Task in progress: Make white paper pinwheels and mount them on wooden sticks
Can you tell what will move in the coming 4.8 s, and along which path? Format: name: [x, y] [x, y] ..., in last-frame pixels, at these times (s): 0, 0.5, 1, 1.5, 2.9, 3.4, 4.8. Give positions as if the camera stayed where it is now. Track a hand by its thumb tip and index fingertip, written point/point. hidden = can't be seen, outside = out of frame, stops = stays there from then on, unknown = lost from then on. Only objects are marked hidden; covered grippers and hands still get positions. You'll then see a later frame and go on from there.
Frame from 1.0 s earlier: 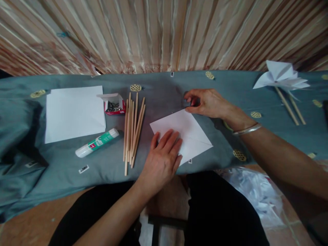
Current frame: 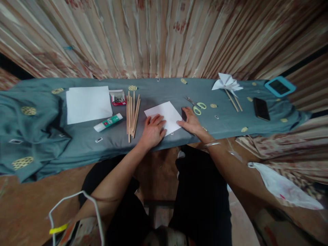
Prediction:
white paper square with diagonal cuts: [163, 119] [165, 120] [164, 119] [165, 118] [164, 119] [159, 124] [163, 118]
green and white glue stick: [108, 123] [108, 123] [108, 123] [108, 123] [108, 123] [139, 104] [176, 109]
left hand: [165, 130]/[165, 122] [163, 127]/[165, 119] [157, 127]/[158, 119] [158, 128]/[162, 124] [162, 132]/[164, 124] [154, 124]/[158, 119] [166, 126]/[166, 122]
right hand: [177, 122]/[181, 108] [183, 125]/[180, 115] [169, 127]/[164, 119] [161, 138]/[156, 140] [115, 125]/[107, 120] [142, 113]/[140, 108] [169, 113]/[171, 112]

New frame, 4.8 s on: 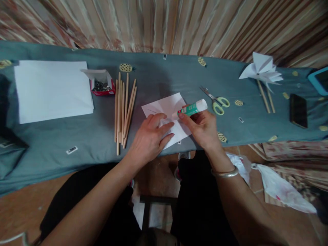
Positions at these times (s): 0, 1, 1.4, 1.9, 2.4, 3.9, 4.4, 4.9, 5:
green and white glue stick: [191, 109] [182, 110] [181, 110] [179, 110] [180, 112] stops
right hand: [179, 115]/[181, 113] [172, 118]/[175, 115] [171, 118]/[174, 115] [169, 119]/[171, 116] [169, 121]/[172, 117] [173, 122]/[174, 117] [174, 121]/[176, 116] [172, 119]/[175, 117] [171, 120]/[174, 117]

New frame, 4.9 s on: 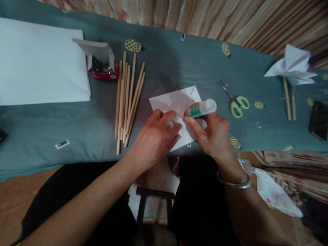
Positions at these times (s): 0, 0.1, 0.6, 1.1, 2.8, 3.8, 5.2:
white paper square with diagonal cuts: [178, 117] [178, 117] [178, 118] [185, 121] [183, 122] [184, 119] [184, 112]
green and white glue stick: [199, 109] [199, 110] [200, 108] [236, 111] [93, 113] stops
left hand: [178, 134]/[180, 128] [178, 134]/[180, 128] [178, 134]/[179, 128] [171, 126]/[180, 109] [89, 124]/[85, 114] [172, 155]/[182, 134] [177, 140]/[185, 133]
right hand: [185, 118]/[188, 114] [185, 118]/[187, 114] [186, 117]/[187, 115] [237, 109]/[226, 104] [195, 148]/[192, 137] [181, 152]/[179, 140] [188, 134]/[185, 129]

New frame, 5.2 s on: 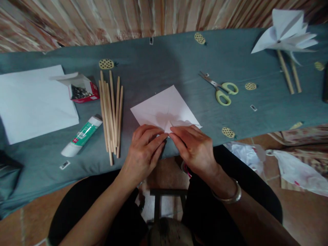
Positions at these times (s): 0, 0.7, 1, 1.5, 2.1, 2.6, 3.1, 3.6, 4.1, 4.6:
left hand: [162, 144]/[169, 136] [163, 144]/[169, 136] [163, 144]/[168, 135] [163, 143]/[170, 136] [164, 143]/[169, 136] [164, 143]/[171, 135] [165, 143]/[173, 129] [164, 142]/[170, 124] [163, 141]/[170, 128] [163, 141]/[169, 127]
right hand: [171, 136]/[169, 131] [172, 135]/[167, 130] [171, 134]/[168, 129] [170, 134]/[168, 129] [172, 132]/[167, 124] [173, 134]/[170, 128] [173, 133]/[170, 131] [176, 131]/[169, 123] [174, 128]/[164, 124] [170, 125]/[163, 125]

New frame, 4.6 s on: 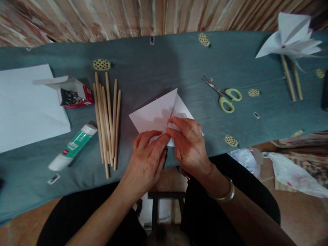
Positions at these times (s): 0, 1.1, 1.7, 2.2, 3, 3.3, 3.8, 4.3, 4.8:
white paper square with diagonal cuts: [166, 120] [163, 133] [168, 134] [174, 131] [172, 133] [172, 133] [171, 130] stops
left hand: [164, 151]/[170, 137] [149, 152]/[152, 135] [140, 146]/[147, 127] [145, 128]/[153, 108] [164, 164]/[176, 152] [164, 163]/[177, 149] [165, 165]/[176, 149] [173, 166]/[180, 152] [174, 165]/[181, 150]
right hand: [172, 135]/[164, 133] [195, 127]/[193, 111] [204, 149]/[193, 134] [204, 120]/[202, 98] [184, 166]/[176, 160] [185, 159]/[179, 157] [183, 149]/[178, 144] [182, 149]/[180, 141] [183, 148]/[180, 141]

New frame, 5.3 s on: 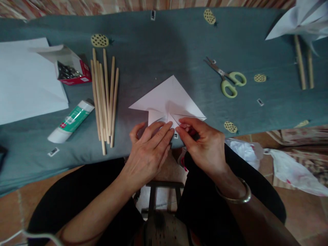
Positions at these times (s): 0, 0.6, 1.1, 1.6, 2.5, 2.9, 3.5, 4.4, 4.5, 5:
white paper square with diagonal cuts: [168, 109] [168, 110] [168, 109] [166, 109] [166, 113] [166, 111] [175, 114] [165, 124] stops
left hand: [169, 145]/[175, 130] [170, 144]/[178, 131] [170, 144]/[180, 129] [169, 144]/[175, 131] [171, 144]/[175, 132] [170, 144]/[176, 131] [157, 145]/[166, 124] [151, 144]/[166, 132] [155, 148]/[172, 137] [162, 149]/[176, 139]
right hand: [179, 129]/[177, 122] [179, 128]/[176, 122] [180, 128]/[175, 122] [177, 125]/[167, 119] [191, 116]/[175, 102] [185, 94]/[184, 71] [190, 97]/[193, 85] [179, 148]/[174, 135] [179, 150]/[177, 137] [180, 152]/[173, 144]

